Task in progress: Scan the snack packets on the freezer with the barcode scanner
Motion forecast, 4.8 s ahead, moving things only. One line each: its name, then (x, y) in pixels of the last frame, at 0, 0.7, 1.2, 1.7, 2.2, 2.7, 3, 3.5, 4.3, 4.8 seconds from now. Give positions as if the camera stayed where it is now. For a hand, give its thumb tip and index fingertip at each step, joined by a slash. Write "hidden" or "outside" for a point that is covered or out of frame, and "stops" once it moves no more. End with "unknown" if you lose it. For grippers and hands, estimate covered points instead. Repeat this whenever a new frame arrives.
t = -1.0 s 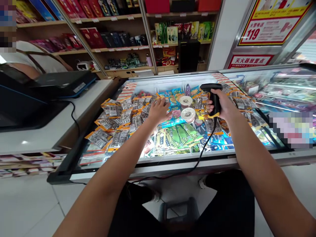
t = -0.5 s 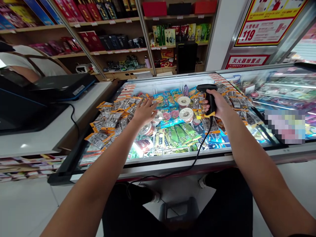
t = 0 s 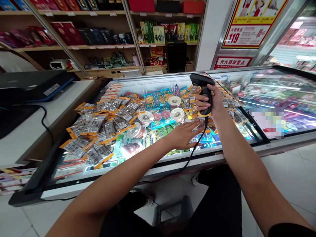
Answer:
black and yellow barcode scanner: (204, 92) (187, 112) (196, 101) (197, 100) (190, 107) (186, 109) (187, 107) (187, 108) (193, 103) (196, 100)
orange-edged snack packet: (197, 124) (160, 114) (143, 110) (146, 109) (146, 109) (146, 109) (146, 109) hidden hidden hidden
orange-edged snack packet: hidden hidden hidden (171, 108) (164, 113) (165, 114) (165, 113) (141, 112) hidden hidden
orange-edged snack packet: hidden hidden hidden hidden hidden hidden hidden hidden (162, 112) (149, 106)
left hand: (199, 144)/(206, 130) (163, 129)/(164, 117) (154, 118)/(149, 111) (175, 112)/(174, 108) (170, 128)/(169, 119) (176, 133)/(173, 120) (176, 130)/(174, 118) (157, 119)/(150, 117) (169, 129)/(169, 118) (160, 121)/(155, 113)
right hand: (208, 84)/(199, 92) (181, 108)/(184, 115) (192, 93)/(191, 100) (194, 92)/(193, 98) (185, 100)/(186, 107) (180, 104)/(183, 112) (183, 99)/(183, 108) (180, 106)/(183, 112) unknown

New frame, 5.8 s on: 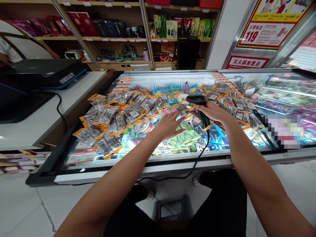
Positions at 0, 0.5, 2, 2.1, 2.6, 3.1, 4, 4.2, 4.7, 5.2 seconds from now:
black and yellow barcode scanner: (201, 110) (200, 114) (203, 113) (202, 113) (203, 113) (207, 103) (203, 108) (204, 113) (207, 102) (206, 106)
orange-edged snack packet: (182, 111) (181, 113) (161, 113) (161, 113) (161, 113) (161, 113) (161, 113) (161, 113) hidden hidden
orange-edged snack packet: hidden hidden (180, 108) (180, 108) (180, 108) (168, 110) hidden hidden hidden hidden
orange-edged snack packet: hidden hidden hidden hidden hidden hidden (180, 110) (176, 108) (167, 106) (163, 106)
left hand: (185, 130)/(187, 118) (185, 130)/(186, 119) (193, 133)/(188, 115) (193, 133)/(188, 115) (193, 135)/(194, 120) (189, 128)/(182, 114) (188, 132)/(185, 116) (186, 130)/(182, 115) (183, 125)/(177, 112) (181, 122)/(175, 114)
right hand: (195, 107)/(195, 112) (193, 108)/(194, 117) (195, 106)/(197, 114) (195, 106)/(197, 114) (195, 104)/(198, 115) (202, 97)/(205, 106) (197, 100)/(198, 108) (195, 105)/(199, 113) (204, 97)/(203, 103) (202, 100)/(205, 104)

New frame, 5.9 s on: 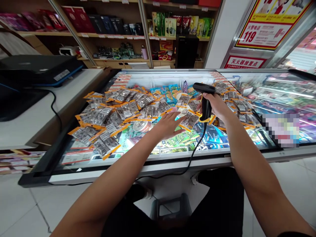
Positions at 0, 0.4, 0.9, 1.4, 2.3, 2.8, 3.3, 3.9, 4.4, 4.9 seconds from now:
black and yellow barcode scanner: (205, 99) (205, 106) (201, 112) (198, 100) (202, 124) (192, 126) (199, 117) (198, 115) (198, 128) (198, 130)
orange-edged snack packet: (190, 120) (190, 124) (181, 116) (162, 118) hidden hidden hidden hidden hidden hidden
left hand: (185, 131)/(187, 117) (187, 134)/(193, 125) (186, 126)/(185, 117) (171, 132)/(171, 123) (183, 154)/(185, 134) (183, 143)/(186, 124) (180, 136)/(179, 124) (183, 141)/(184, 126) (184, 147)/(183, 128) (185, 146)/(182, 127)
right hand: (203, 94)/(198, 100) (200, 99)/(200, 107) (193, 105)/(194, 115) (195, 95)/(192, 99) (198, 117)/(197, 125) (186, 119)/(189, 128) (194, 110)/(194, 117) (193, 108)/(193, 116) (192, 121)/(193, 128) (192, 125)/(194, 132)

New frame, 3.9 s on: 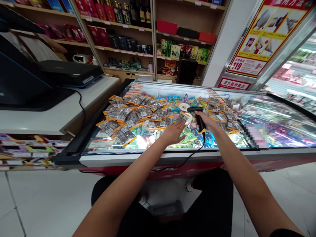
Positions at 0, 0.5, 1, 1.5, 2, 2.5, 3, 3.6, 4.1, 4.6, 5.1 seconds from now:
black and yellow barcode scanner: (198, 117) (198, 126) (198, 127) (200, 127) (200, 128) (199, 127) (201, 128) (203, 120) (204, 119) (203, 120) (207, 131)
orange-edged snack packet: (181, 119) (179, 119) (179, 119) (179, 118) (179, 118) (179, 118) (179, 118) (172, 114) hidden hidden hidden
right hand: (195, 112)/(195, 118) (194, 120)/(195, 126) (195, 123)/(195, 129) (196, 123)/(197, 129) (196, 123)/(197, 130) (196, 123)/(196, 130) (196, 123)/(197, 130) (198, 117)/(200, 123) (201, 114)/(200, 120) (200, 113)/(198, 119) (204, 125)/(203, 133)

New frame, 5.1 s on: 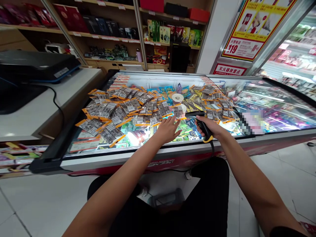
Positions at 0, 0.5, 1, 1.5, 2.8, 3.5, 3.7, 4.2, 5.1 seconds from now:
black and yellow barcode scanner: (200, 123) (204, 118) (207, 112) (201, 118) (202, 117) (198, 123) (196, 123) (204, 117) (217, 113)
orange-edged snack packet: hidden hidden (184, 117) (178, 115) (165, 109) hidden hidden hidden hidden
left hand: (182, 131)/(181, 121) (181, 129)/(177, 119) (182, 130)/(183, 118) (183, 134)/(184, 123) (174, 119)/(175, 116) (180, 134)/(182, 123) (181, 134)/(182, 122) (189, 132)/(192, 120) (169, 111)/(170, 100)
right hand: (197, 116)/(197, 125) (200, 113)/(200, 120) (208, 106)/(203, 114) (198, 112)/(197, 119) (204, 113)/(198, 119) (196, 114)/(192, 123) (193, 114)/(192, 124) (203, 110)/(199, 117) (216, 109)/(211, 112)

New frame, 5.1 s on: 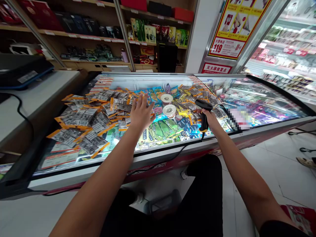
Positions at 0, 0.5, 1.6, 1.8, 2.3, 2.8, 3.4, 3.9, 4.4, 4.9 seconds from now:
black and yellow barcode scanner: (204, 113) (202, 115) (204, 118) (204, 121) (197, 123) (197, 123) (202, 119) (197, 123) (197, 126) (219, 113)
orange-edged snack packet: hidden hidden hidden (178, 111) (177, 122) (177, 122) (157, 118) (159, 120) (159, 120) hidden
orange-edged snack packet: hidden hidden hidden hidden hidden hidden hidden (180, 123) (180, 123) (154, 114)
left hand: (156, 114)/(157, 102) (179, 140)/(183, 127) (171, 124)/(170, 117) (184, 126)/(181, 113) (193, 150)/(182, 130) (193, 151)/(182, 130) (179, 138)/(165, 125) (191, 147)/(188, 130) (191, 148)/(188, 130) (174, 130)/(166, 121)
right hand: (203, 109)/(199, 112) (200, 109)/(197, 115) (203, 113)/(200, 119) (203, 116)/(199, 121) (193, 116)/(192, 125) (193, 115)/(193, 125) (199, 115)/(198, 122) (194, 117)/(193, 124) (192, 119)/(193, 128) (216, 107)/(215, 113)

